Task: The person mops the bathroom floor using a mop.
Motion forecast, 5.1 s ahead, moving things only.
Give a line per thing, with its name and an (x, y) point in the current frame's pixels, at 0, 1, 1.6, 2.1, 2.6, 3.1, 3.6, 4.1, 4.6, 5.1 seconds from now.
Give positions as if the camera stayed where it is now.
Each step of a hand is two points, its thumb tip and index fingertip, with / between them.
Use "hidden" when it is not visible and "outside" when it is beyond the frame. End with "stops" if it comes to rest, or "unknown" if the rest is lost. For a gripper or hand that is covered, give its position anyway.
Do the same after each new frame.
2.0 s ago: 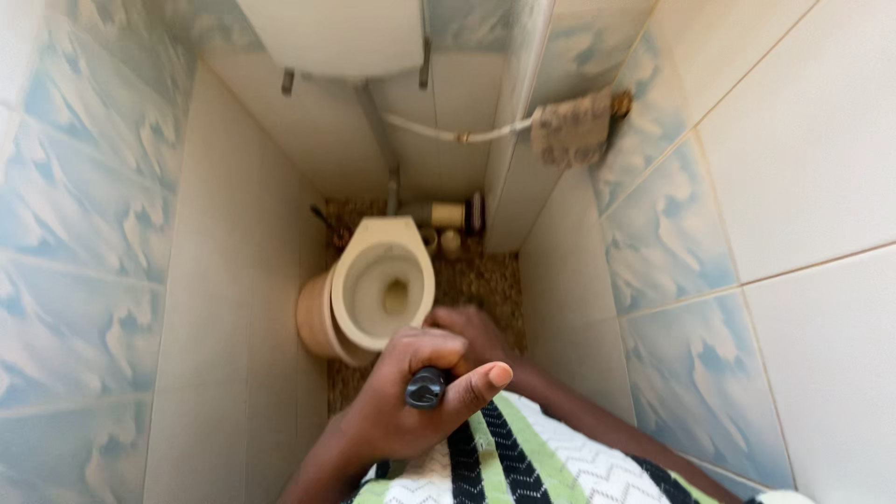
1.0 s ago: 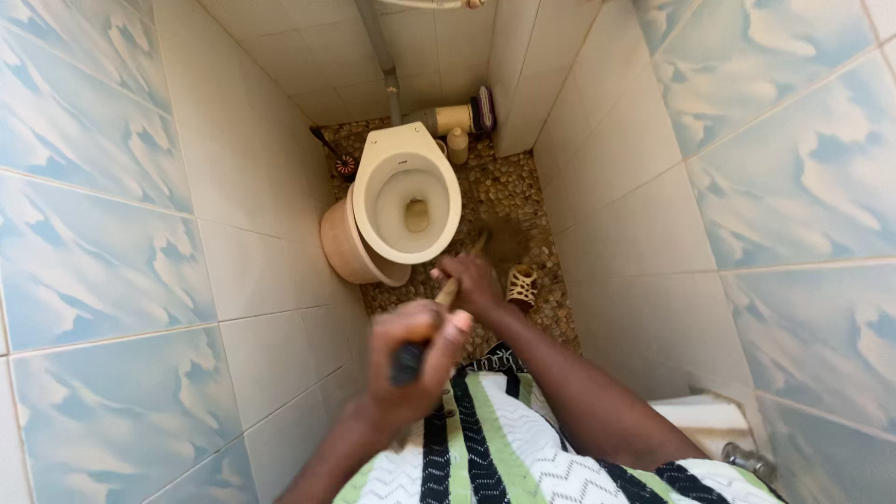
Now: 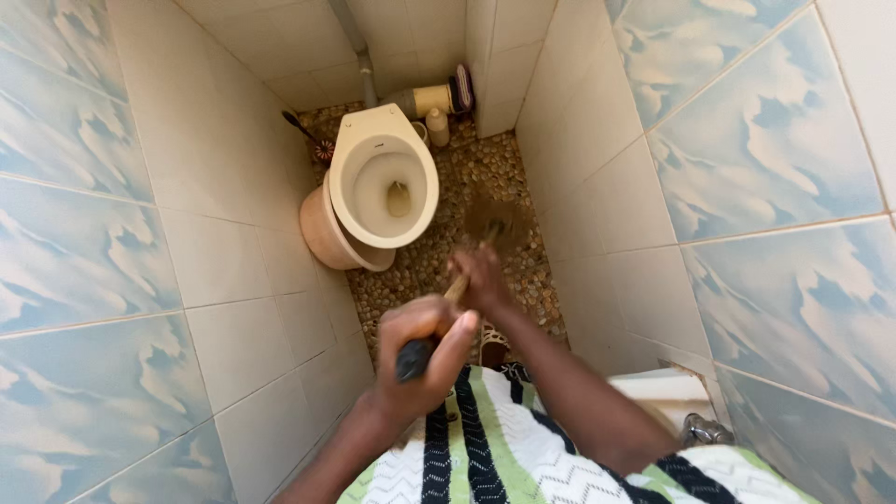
wooden-handled string mop: (458, 287) (451, 284) (396, 336) (423, 293) (462, 298) (423, 317) (479, 321) (480, 280) (450, 297) (438, 248)
left hand: (471, 318)/(452, 343) (498, 329)/(472, 363) (420, 315)/(409, 359) (407, 313)/(404, 348) (459, 333)/(435, 369) (412, 314)/(393, 356) (503, 378)/(459, 403) (519, 348)/(490, 376) (485, 322)/(448, 360) (461, 281)/(439, 312)
right hand: (447, 276)/(453, 259) (437, 252)/(427, 256) (413, 333)/(411, 309) (413, 286)/(416, 276) (461, 276)/(456, 271) (420, 320)/(415, 310) (472, 299)/(474, 296) (466, 253)/(475, 237) (437, 291)/(447, 300) (428, 242)/(439, 238)

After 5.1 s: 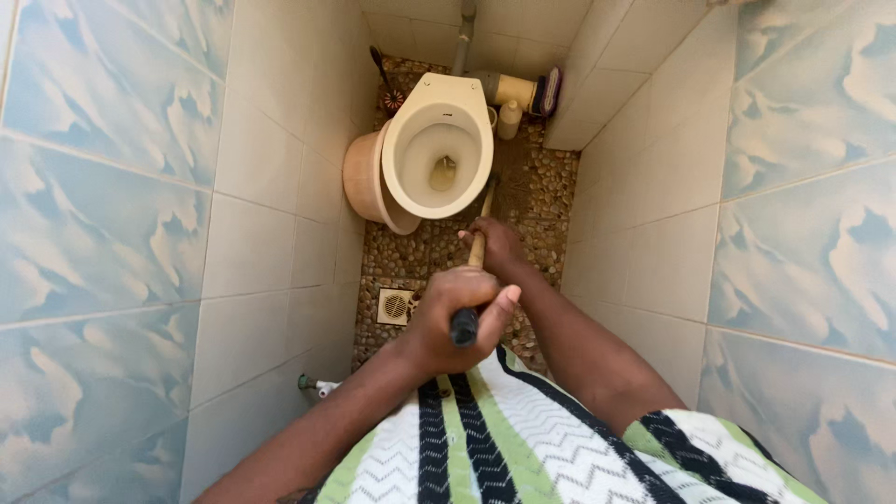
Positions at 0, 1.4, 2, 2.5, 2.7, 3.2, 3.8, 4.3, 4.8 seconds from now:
wooden-handled string mop: (477, 249) (450, 271) (378, 453) (391, 454) (387, 465) (383, 494) (388, 461) outside outside
left hand: (510, 296)/(477, 320) (328, 461)/(314, 474) outside outside outside outside outside outside outside
right hand: (462, 237)/(472, 236) (420, 285)/(436, 291) (390, 387)/(391, 389) (397, 408)/(407, 406) (387, 438)/(399, 424) (383, 432)/(399, 434) (387, 405)/(395, 403) (292, 483)/(309, 474) outside

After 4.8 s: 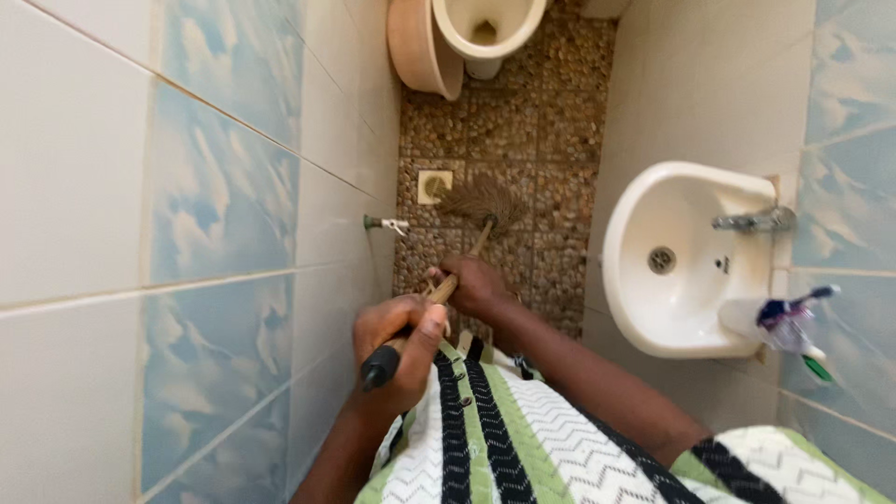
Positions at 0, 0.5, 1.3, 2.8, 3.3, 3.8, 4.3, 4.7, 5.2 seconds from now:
wooden-handled string mop: (445, 288) (526, 274) (447, 313) (493, 273) (393, 300) (428, 302) (426, 329) (435, 339) (513, 318)
left hand: (433, 309)/(423, 336) (552, 324)/(541, 340) (457, 376)/(441, 414) (474, 301)/(458, 329) (368, 365)/(342, 406) (385, 351)/(365, 385) (396, 433)/(365, 464) (407, 436)/(389, 474) (535, 417)/(517, 442)
right hand: (432, 279)/(443, 281) (499, 241)/(508, 258) (434, 294)/(433, 287) (498, 258)/(499, 261) (397, 288)/(396, 287) (433, 279)/(433, 283) (428, 304)/(430, 303) (424, 322)/(429, 312) (499, 273)/(500, 275)

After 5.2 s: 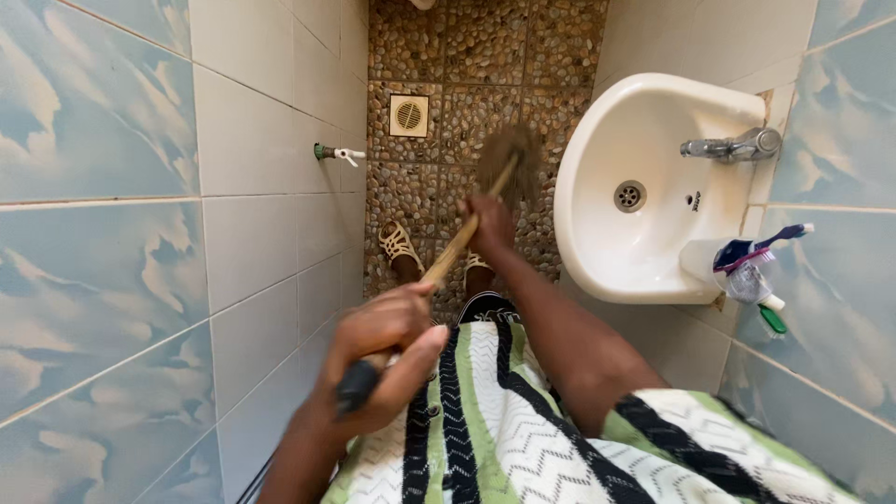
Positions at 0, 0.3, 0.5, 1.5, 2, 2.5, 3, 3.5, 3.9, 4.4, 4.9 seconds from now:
wooden-handled string mop: (456, 246) (466, 251) (457, 278) (467, 379) (465, 331) (358, 355) (379, 324) (336, 357) (397, 306) (337, 364) (440, 336)
left hand: (431, 334)/(409, 361) (455, 346)/(426, 371) (443, 366)/(400, 390) outside (465, 498)/outside (379, 484)/outside (362, 484)/outside (261, 444)/(256, 489) (393, 446)/(366, 468) (233, 443)/(247, 480) (383, 438)/(375, 465)
right hand: (463, 207)/(464, 209) (465, 208)/(474, 210) (458, 237)/(466, 236) (464, 323)/(473, 325) (464, 265)/(473, 278) (343, 309)/(359, 308) (387, 264)/(389, 269) (347, 326)/(367, 326) (406, 266)/(406, 249) (346, 327)/(367, 331) (450, 286)/(457, 288)

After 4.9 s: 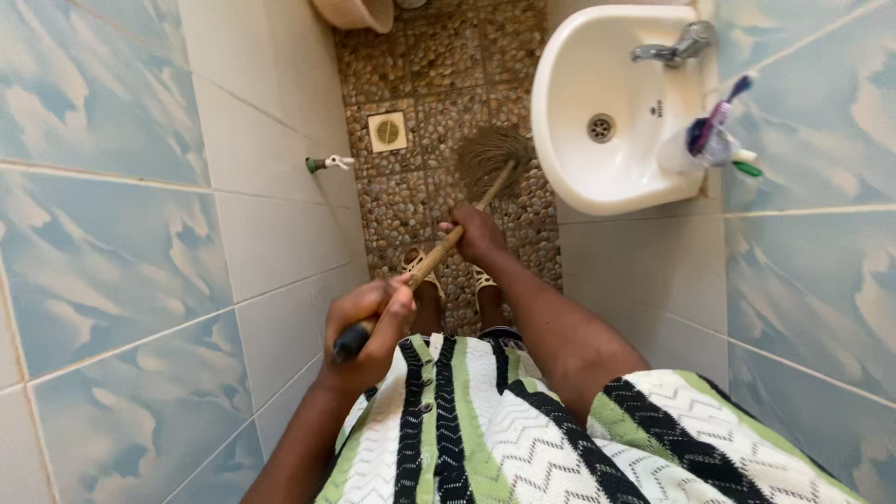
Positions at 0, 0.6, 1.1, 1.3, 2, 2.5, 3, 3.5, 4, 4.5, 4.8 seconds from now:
wooden-handled string mop: (442, 248) (470, 307) (499, 260) (490, 271) (503, 268) (483, 283) (469, 255) (421, 272) (378, 263) (389, 188) (362, 209)
left hand: (405, 293)/(403, 322) (447, 307)/(436, 343) (522, 308)/(492, 336) (488, 262)/(472, 299) (554, 348)/(515, 369) (495, 269)/(476, 312) (503, 317)/(477, 343) (432, 329)/(409, 368) (366, 320)/(359, 356) (409, 235)/(403, 257) (383, 257)/(385, 277)
right hand: (445, 227)/(452, 229) (469, 300)/(474, 298) (485, 237)/(492, 241) (486, 260)/(490, 264) (480, 236)/(488, 239) (479, 281)/(478, 279) (471, 214)/(463, 227) (412, 252)/(429, 254) (380, 253)/(393, 256) (392, 192)/(394, 182) (360, 219)/(368, 212)

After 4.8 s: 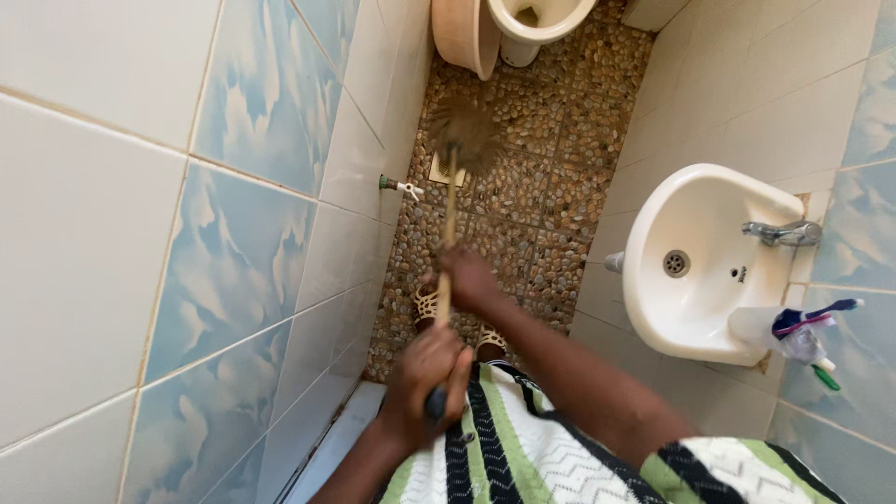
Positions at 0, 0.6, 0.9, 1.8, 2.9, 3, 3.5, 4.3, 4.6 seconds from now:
wooden-handled string mop: (445, 280) (424, 294) (450, 239) (476, 254) (491, 320) (481, 333) (526, 272) (555, 300) (551, 304)
left hand: (465, 357)/(458, 374) (431, 396)/(423, 388) (460, 311)/(456, 295) (468, 308)/(472, 299) (497, 410)/(485, 420) (491, 428)/(470, 446) (525, 344)/(514, 370) (572, 412)/(542, 422) (572, 418)/(553, 435)
right hand: (429, 277)/(437, 270) (417, 287)/(416, 286) (450, 239)/(441, 225) (461, 248)/(468, 244) (459, 310)/(478, 319) (455, 316)/(471, 322) (507, 249)/(505, 245) (533, 273)/(537, 279) (526, 276)/(530, 279)

